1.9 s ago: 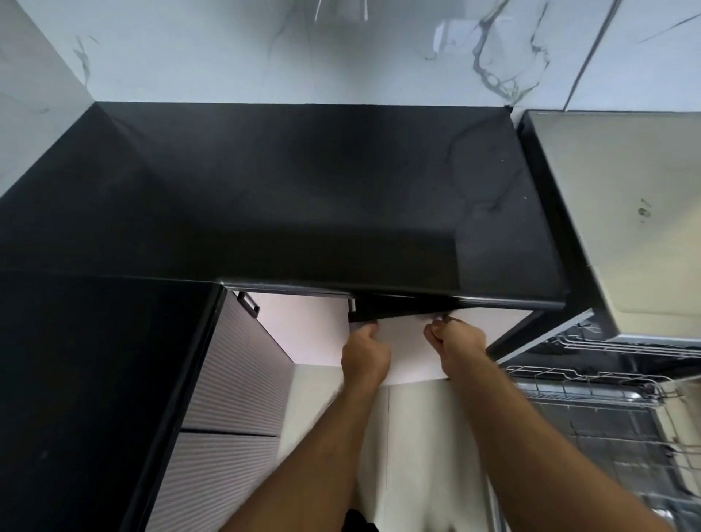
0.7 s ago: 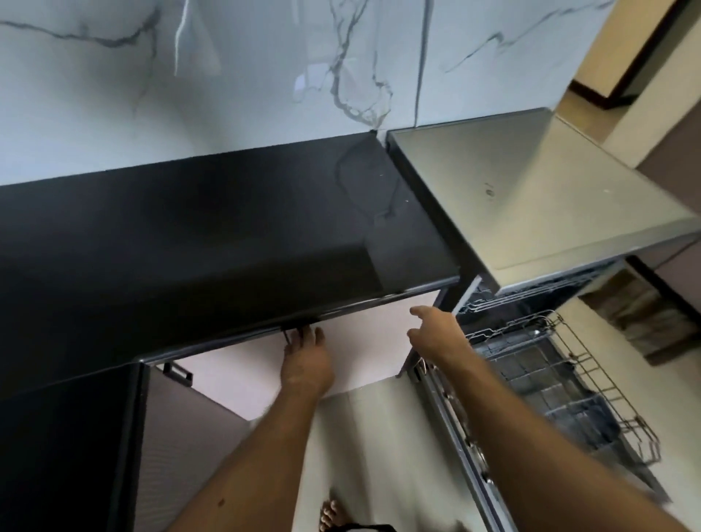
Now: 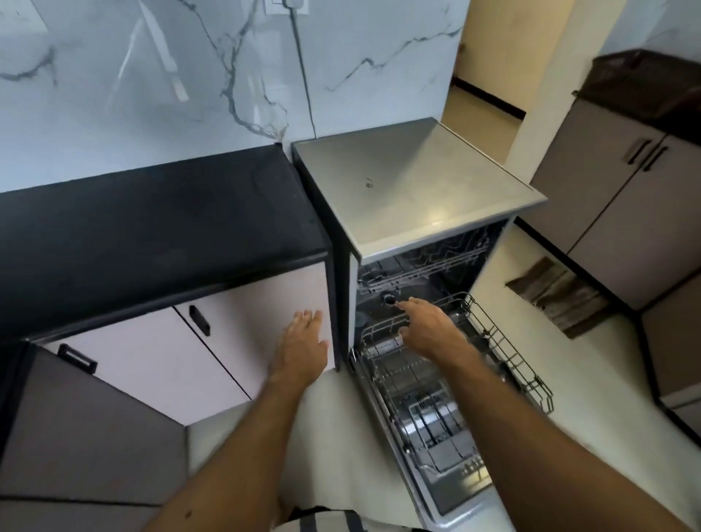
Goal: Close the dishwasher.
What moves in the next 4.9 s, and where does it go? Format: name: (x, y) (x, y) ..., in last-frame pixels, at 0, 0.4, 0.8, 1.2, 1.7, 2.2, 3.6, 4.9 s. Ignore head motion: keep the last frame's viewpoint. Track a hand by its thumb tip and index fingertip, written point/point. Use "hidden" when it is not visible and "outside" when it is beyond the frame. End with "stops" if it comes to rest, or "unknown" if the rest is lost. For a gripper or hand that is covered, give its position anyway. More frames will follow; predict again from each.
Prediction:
lower wire dishwasher rack: (449, 378) (449, 378) (449, 378) (449, 378) (449, 378) (449, 368) (410, 306) (403, 290)
left hand: (325, 336)/(316, 304) (412, 376)/(404, 338) (446, 371)/(436, 338) (455, 377)/(443, 353) (469, 399)/(455, 387) (466, 425)/(454, 412) (424, 345)/(428, 346) (405, 322)/(412, 326)
right hand: (403, 328)/(401, 303) (474, 383)/(481, 348) (516, 380)/(519, 352) (518, 397)/(512, 375) (501, 408)/(487, 398) (493, 441)/(491, 444) (443, 339)/(438, 340) (430, 310)/(420, 295)

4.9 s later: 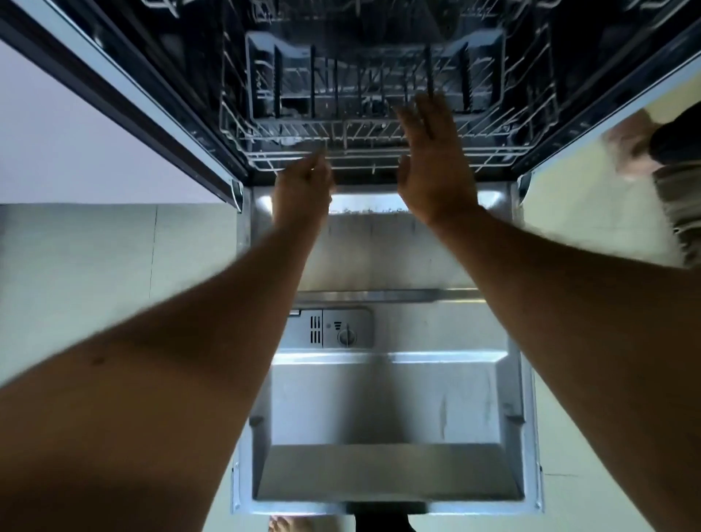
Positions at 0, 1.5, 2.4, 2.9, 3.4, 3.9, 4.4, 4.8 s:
stainless steel dishwasher door: (386, 351) (386, 351) (385, 385) (423, 423) (452, 150) (470, 47) outside outside
left hand: (327, 169)/(337, 186) outside outside outside unknown
right hand: (415, 161)/(405, 102) outside outside/(449, 525) outside unknown

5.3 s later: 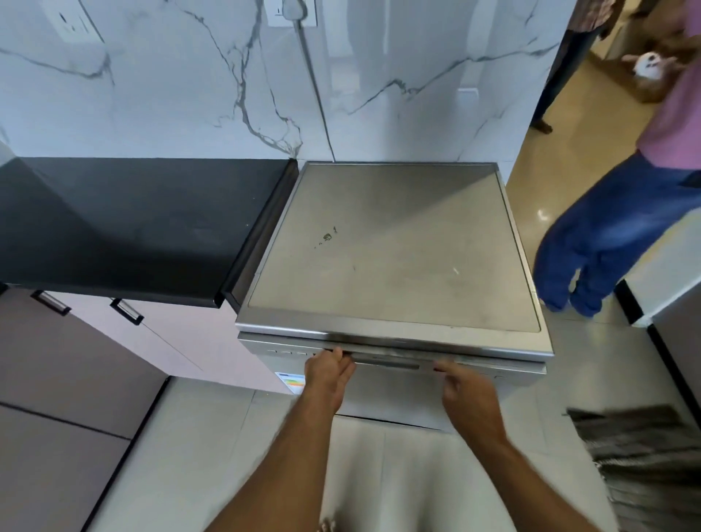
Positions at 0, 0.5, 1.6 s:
right hand: (453, 383)/(441, 359) (472, 346)/(475, 367) (458, 338)/(454, 349)

